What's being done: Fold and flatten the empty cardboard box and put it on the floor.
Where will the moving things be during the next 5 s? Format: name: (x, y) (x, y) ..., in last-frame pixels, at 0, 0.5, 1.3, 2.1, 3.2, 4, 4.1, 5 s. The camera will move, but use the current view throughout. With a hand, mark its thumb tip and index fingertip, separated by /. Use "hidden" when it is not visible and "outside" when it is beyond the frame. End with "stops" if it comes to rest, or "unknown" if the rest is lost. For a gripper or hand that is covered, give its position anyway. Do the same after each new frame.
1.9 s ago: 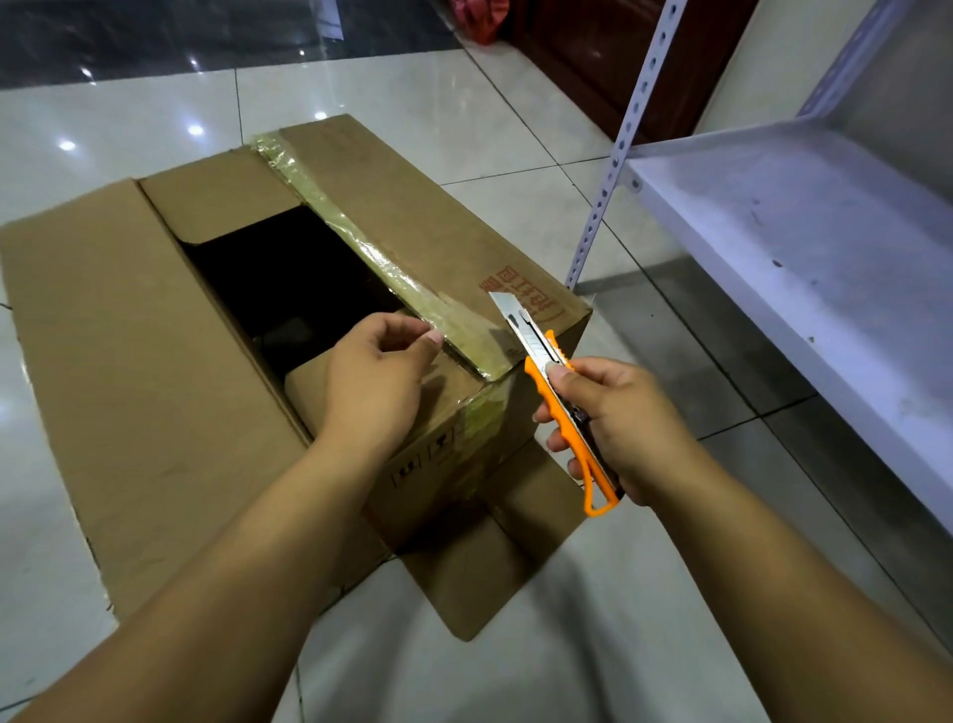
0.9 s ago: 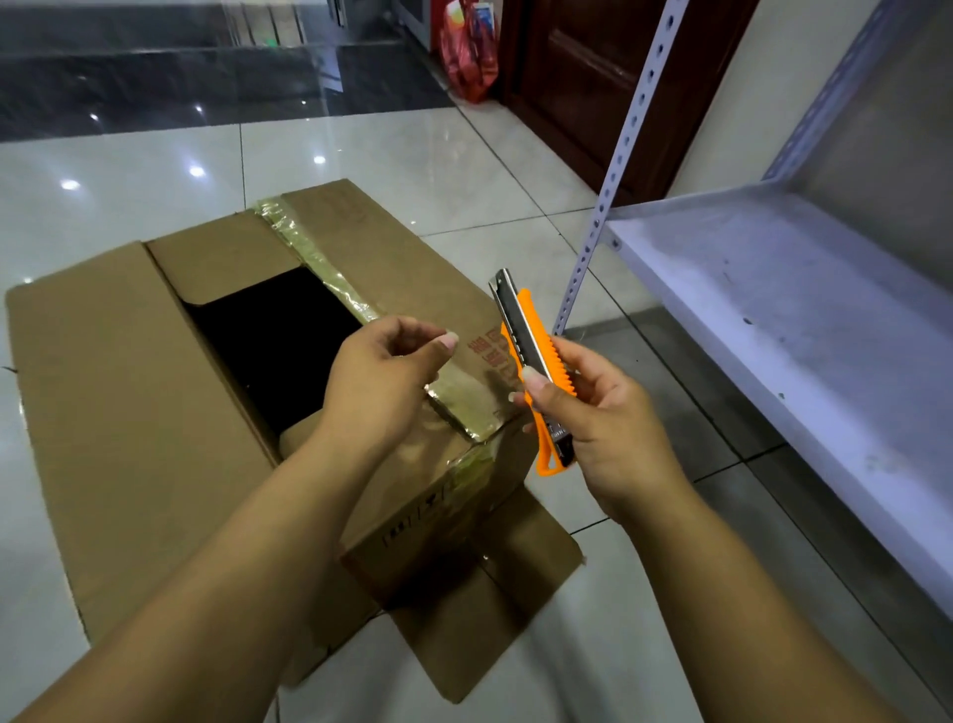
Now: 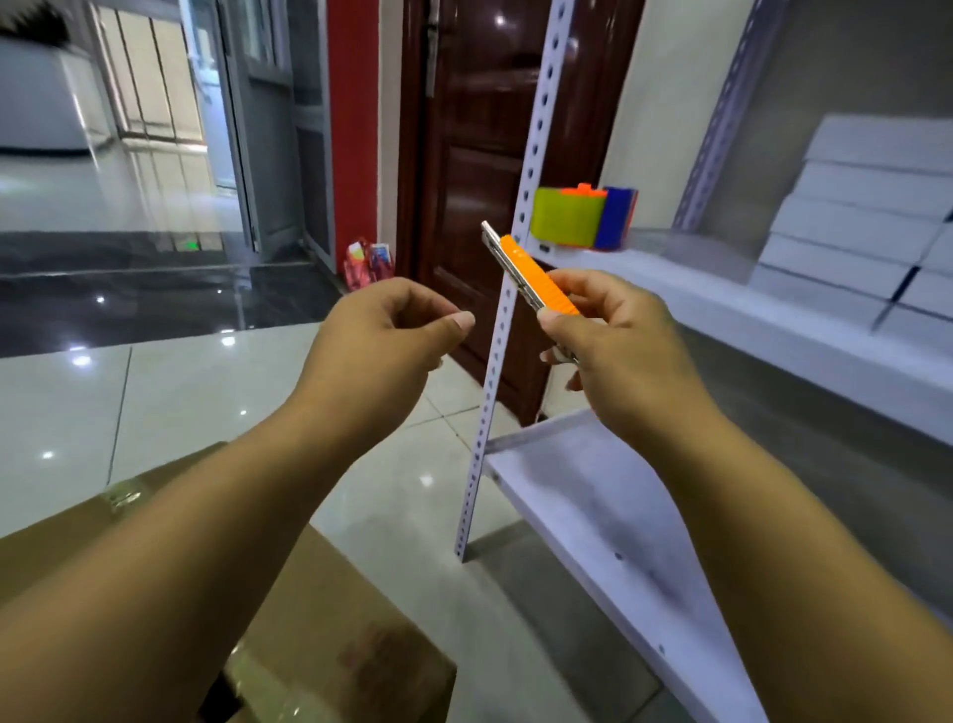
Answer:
orange utility knife: (536, 283) (712, 246) (760, 259) (752, 281) hidden hidden hidden hidden
brown cardboard box with red print and yellowish tape: (290, 626) (290, 626) (290, 626) (290, 626) outside outside outside outside
left hand: (466, 307)/(466, 313) (603, 260)/(599, 269) (576, 324)/(569, 334) (353, 649)/(346, 662) outside outside outside outside/(160, 694)
right hand: (543, 304)/(530, 272) (717, 264)/(701, 224) (673, 254)/(675, 238) (460, 618)/(462, 607) outside (392, 688)/(426, 611) (393, 689)/(424, 628) outside/(408, 705)

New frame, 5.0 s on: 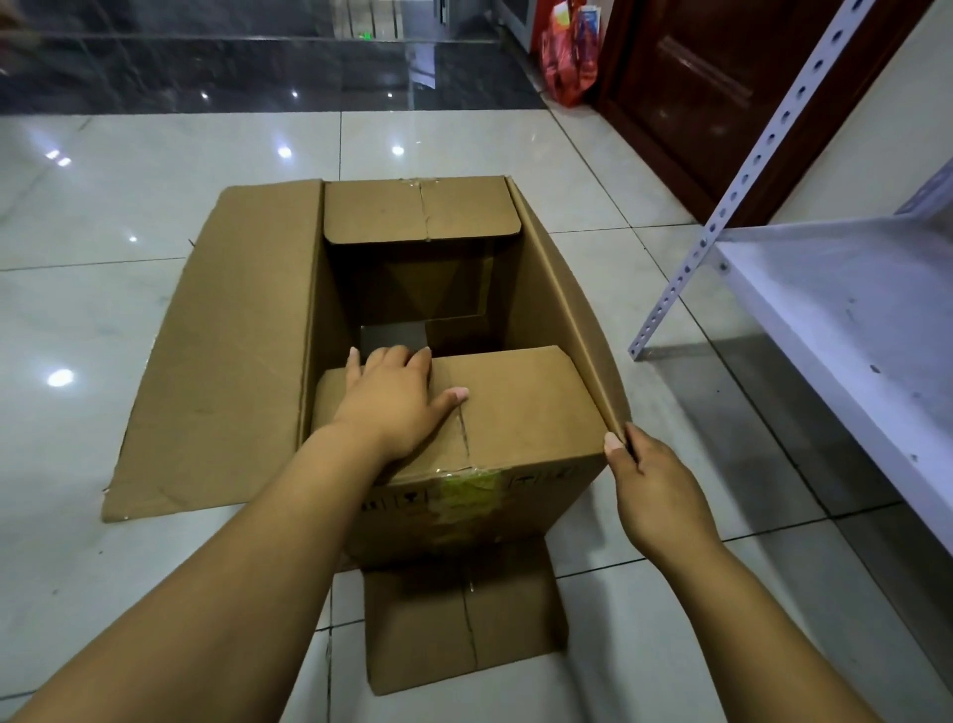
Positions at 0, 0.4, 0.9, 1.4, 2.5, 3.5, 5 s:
brown cardboard box with red print and yellowish tape: (424, 388) (440, 396) (438, 421) (441, 431) (460, 473) (458, 468) (445, 367)
left hand: (464, 381)/(428, 342) (462, 334)/(430, 289) (526, 414)/(473, 420) (511, 527)/(500, 484) (498, 618)/(497, 598) (443, 444)/(437, 424) (345, 298)/(331, 244)
right hand: (608, 432)/(620, 416) (610, 388)/(654, 325) (637, 375)/(617, 408) (572, 524)/(559, 460) (542, 606)/(576, 582) (504, 449)/(510, 435) (463, 248)/(469, 233)

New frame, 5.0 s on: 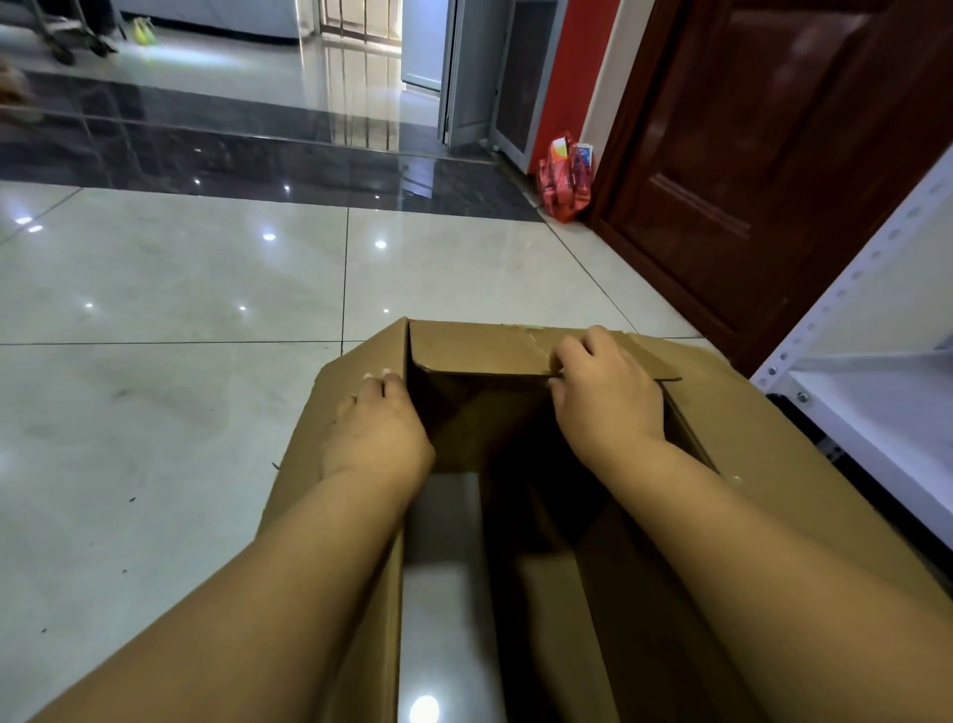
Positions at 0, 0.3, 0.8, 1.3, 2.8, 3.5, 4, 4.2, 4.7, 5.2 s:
brown cardboard box with red print and yellowish tape: (521, 522) (522, 501) (507, 438) (507, 445) (517, 568) (517, 568) (517, 568) (502, 603) (494, 614) (495, 598)
left hand: (398, 426)/(383, 356) (401, 424)/(386, 354) (408, 387)/(388, 358) (403, 373)/(389, 318) (532, 440)/(511, 403) (749, 702)/(694, 641) outside outside outside outside
right hand: (555, 372)/(562, 354) (577, 346)/(573, 319) (540, 301)/(540, 227) (511, 340)/(515, 297) (604, 512)/(597, 498) (881, 679)/(867, 665) outside outside/(932, 715) outside/(911, 705) outside

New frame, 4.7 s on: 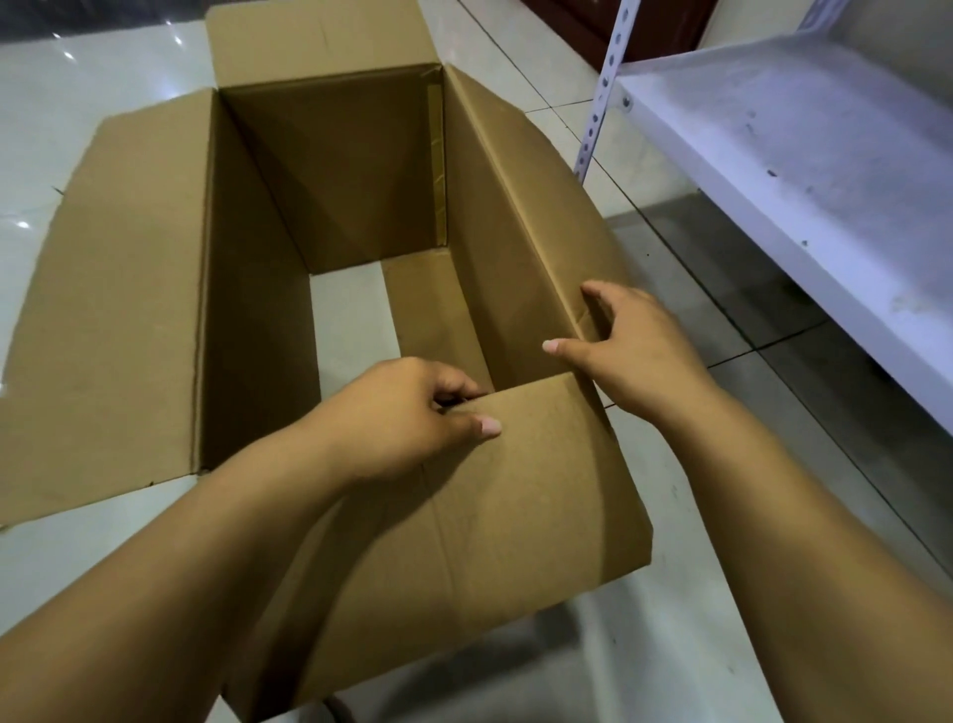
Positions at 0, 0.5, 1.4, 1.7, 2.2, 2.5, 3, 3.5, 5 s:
brown cardboard box with red print and yellowish tape: (357, 328) (354, 317) (373, 276) (369, 260) (322, 215) (389, 170) hidden hidden hidden
left hand: (499, 419)/(502, 399) (484, 446)/(491, 406) (534, 332)/(566, 257) (563, 322)/(614, 265) (474, 55)/(515, 21) unknown
right hand: (546, 339)/(581, 278) (563, 337)/(566, 306) (593, 395)/(593, 335) (618, 367)/(610, 301) (646, 189)/(633, 104) unknown

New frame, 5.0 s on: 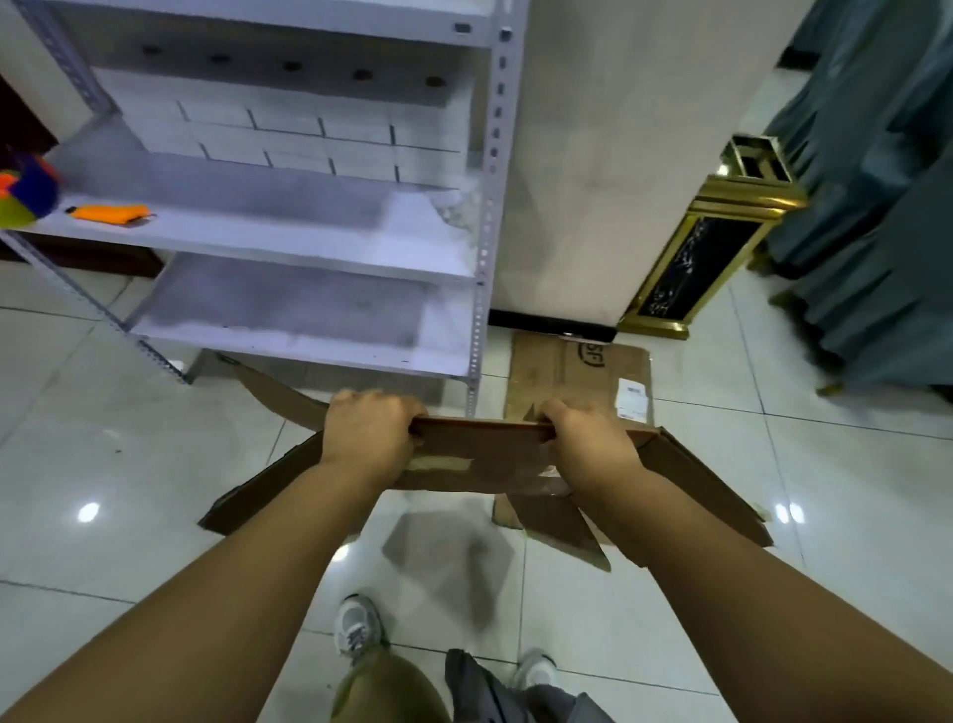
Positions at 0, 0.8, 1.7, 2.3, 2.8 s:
brown cardboard box with red print and yellowish tape: (491, 462) (717, 438) (713, 276) (679, 398) (649, 417)
left hand: (427, 420)/(433, 411) (652, 373)/(657, 372) (667, 269)/(681, 262) (626, 442)/(642, 429) (609, 455)/(617, 440)
right hand: (556, 433)/(543, 415) (825, 418)/(808, 409) (792, 314)/(786, 304) (753, 477)/(739, 458) (713, 468)/(694, 458)

